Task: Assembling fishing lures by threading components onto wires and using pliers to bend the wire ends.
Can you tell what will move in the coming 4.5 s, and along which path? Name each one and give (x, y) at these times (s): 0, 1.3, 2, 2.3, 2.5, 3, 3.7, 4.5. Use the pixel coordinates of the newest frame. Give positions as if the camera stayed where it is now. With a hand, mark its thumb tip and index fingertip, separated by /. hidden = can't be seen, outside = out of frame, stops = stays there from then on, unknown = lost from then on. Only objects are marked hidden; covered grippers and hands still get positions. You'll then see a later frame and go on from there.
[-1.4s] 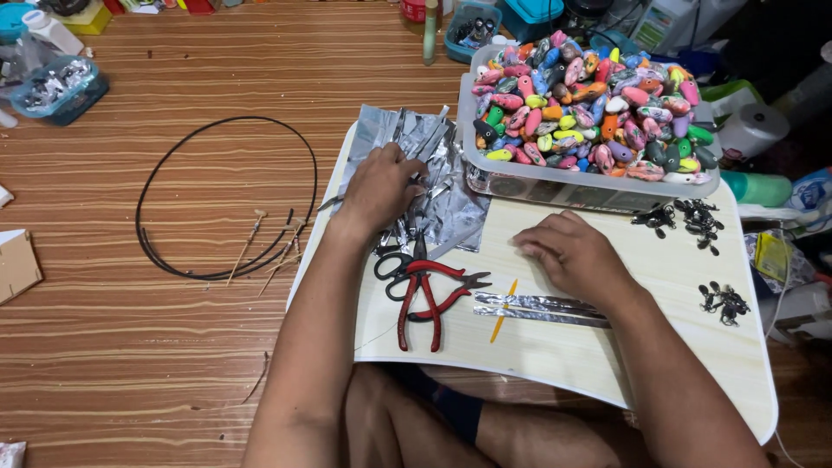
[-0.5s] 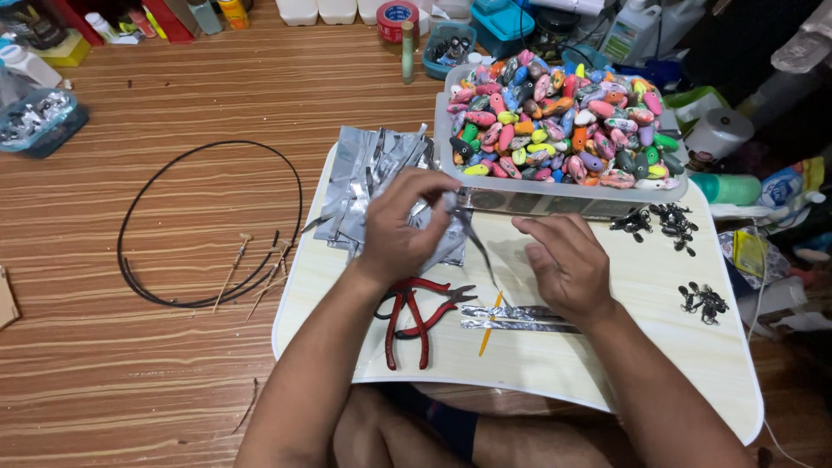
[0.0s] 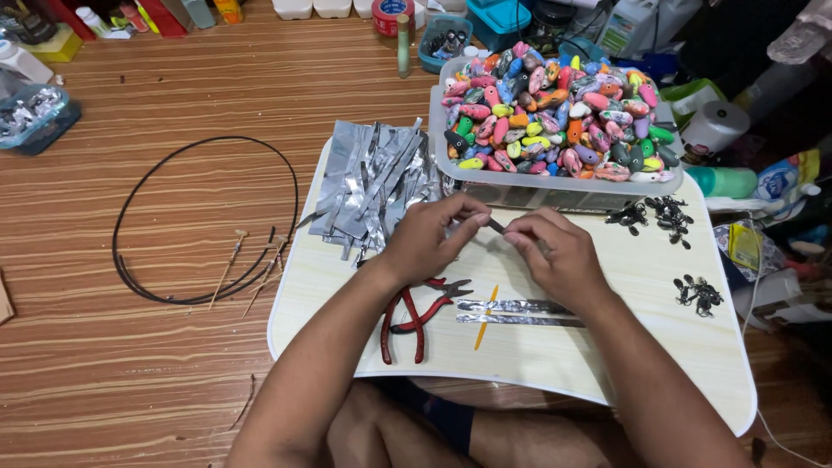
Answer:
bunch of silver foil strips: (517, 312) (508, 299) (512, 287) (526, 252) (514, 238) (509, 242) (498, 245) (509, 241)
left hand: (478, 221)/(485, 214) (491, 320)/(484, 281) (506, 306)/(500, 260) (501, 312)/(499, 225) (490, 254)/(497, 211) (473, 233)/(477, 226) (469, 238)/(470, 237) (453, 249)/(443, 241)
right hand: (512, 236)/(507, 232) (545, 315)/(545, 296) (555, 298)/(555, 290) (570, 274)/(571, 266) (548, 256)/(552, 249) (534, 243)/(529, 238) (525, 255)/(521, 251) (529, 248)/(526, 237)

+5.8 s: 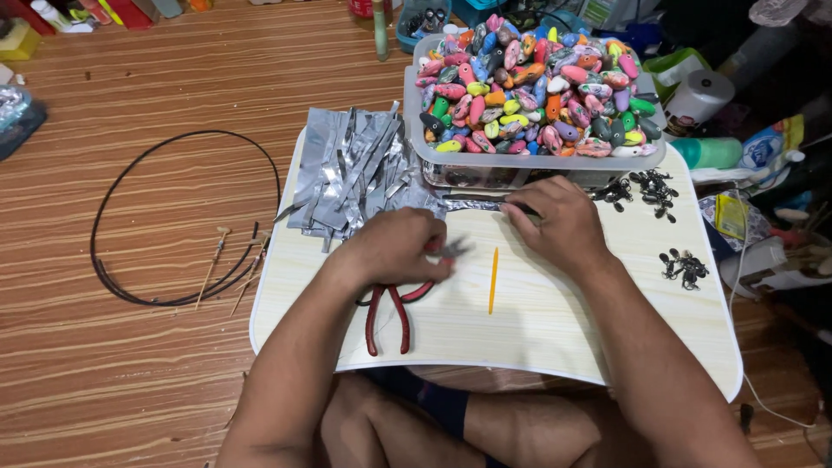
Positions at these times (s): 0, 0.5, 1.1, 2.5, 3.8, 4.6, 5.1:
red and black handled pliers: (429, 266) (386, 176) (399, 169) (468, 243) (478, 250) stops
red handled pliers: (387, 299) (387, 299) (400, 272) (500, 219) (516, 223) stops
bunch of silver foil strips: (478, 203) (518, 210) stops
thin wire: hidden hidden (367, 336) (367, 336) (391, 319) hidden hidden
left hand: (444, 273)/(429, 256) (397, 148)/(409, 139) (420, 159)/(408, 125) (439, 210)/(445, 175) (382, 216)/(384, 213) (403, 232)/(406, 210) (376, 202)/(368, 205)
right hand: (509, 207)/(510, 203) (418, 318)/(391, 308) (419, 312)/(429, 299) (505, 234)/(500, 222) (425, 318)/(429, 302) (431, 230)/(444, 229) (510, 228)/(518, 218)

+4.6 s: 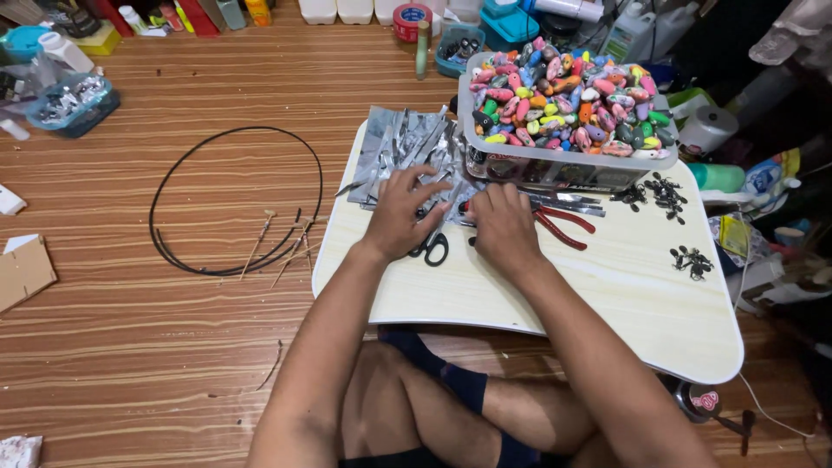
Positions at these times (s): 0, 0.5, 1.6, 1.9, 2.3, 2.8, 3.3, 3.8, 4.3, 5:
thin yellow stick: (525, 253) (525, 253) (525, 253) (525, 253) (525, 253) (524, 253) (523, 253) (503, 192) (527, 218) (536, 222)
bunch of black swivels: (692, 261) (692, 261) (668, 253) (658, 261) (599, 261) (550, 263) stops
thin wire: hidden hidden hidden hidden hidden hidden hidden (552, 197) (529, 210) (533, 212)
left hand: (448, 205)/(452, 186) (423, 181)/(415, 184) (538, 235)/(546, 226) (532, 231)/(542, 222) (534, 247)/(542, 235) (540, 257)/(540, 249) (516, 257)/(516, 249) (494, 200)/(499, 189) (516, 220)/(522, 214) (523, 220)/(529, 217)
right hand: (467, 211)/(478, 211) (537, 212)/(545, 204) (650, 264)/(673, 244) (644, 274)/(653, 249) (589, 273)/(597, 247) (569, 233)/(565, 218) (589, 195)/(591, 185) (561, 203)/(563, 190) (536, 229)/(533, 218) (536, 230)/(526, 212)

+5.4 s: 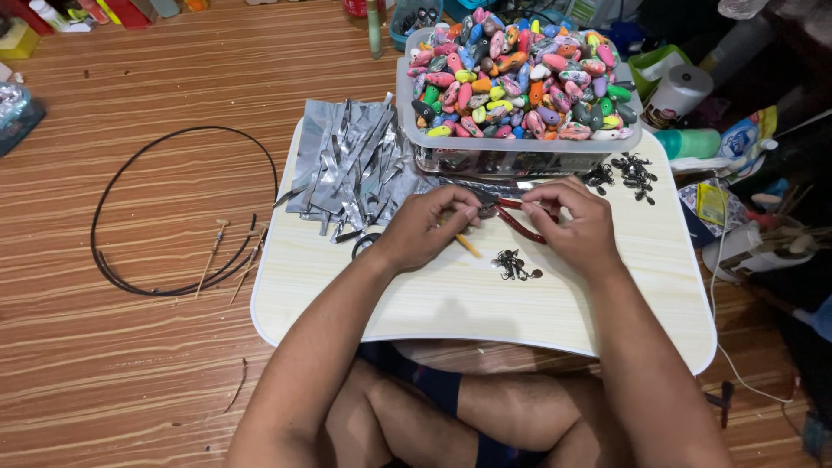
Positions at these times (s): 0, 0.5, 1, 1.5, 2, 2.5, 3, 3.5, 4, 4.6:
thin yellow stick: (465, 243) (456, 245) (530, 198) (513, 216) (523, 219) (530, 223) (530, 227) (540, 218) (546, 220) (553, 223)
narrow silver foil sliver: hidden hidden hidden hidden hidden hidden (417, 175) (447, 184) (495, 211) (511, 173)
left hand: (475, 217)/(481, 211) (433, 169)/(432, 157) (440, 190)/(447, 180) (469, 225)/(474, 217) (364, 146)/(360, 151) (371, 186)/(366, 190) (405, 173)/(406, 172) (438, 200)/(440, 195) (478, 225)/(482, 218) (459, 190)/(484, 181)
right hand: (523, 211)/(525, 202) (458, 273)/(457, 263) (535, 213)/(534, 198) (520, 216)/(518, 213) (521, 215)/(522, 212) (519, 225)/(518, 207) (542, 227)/(544, 213) (558, 227)/(558, 208) (501, 221)/(494, 202) (548, 201)/(552, 197)

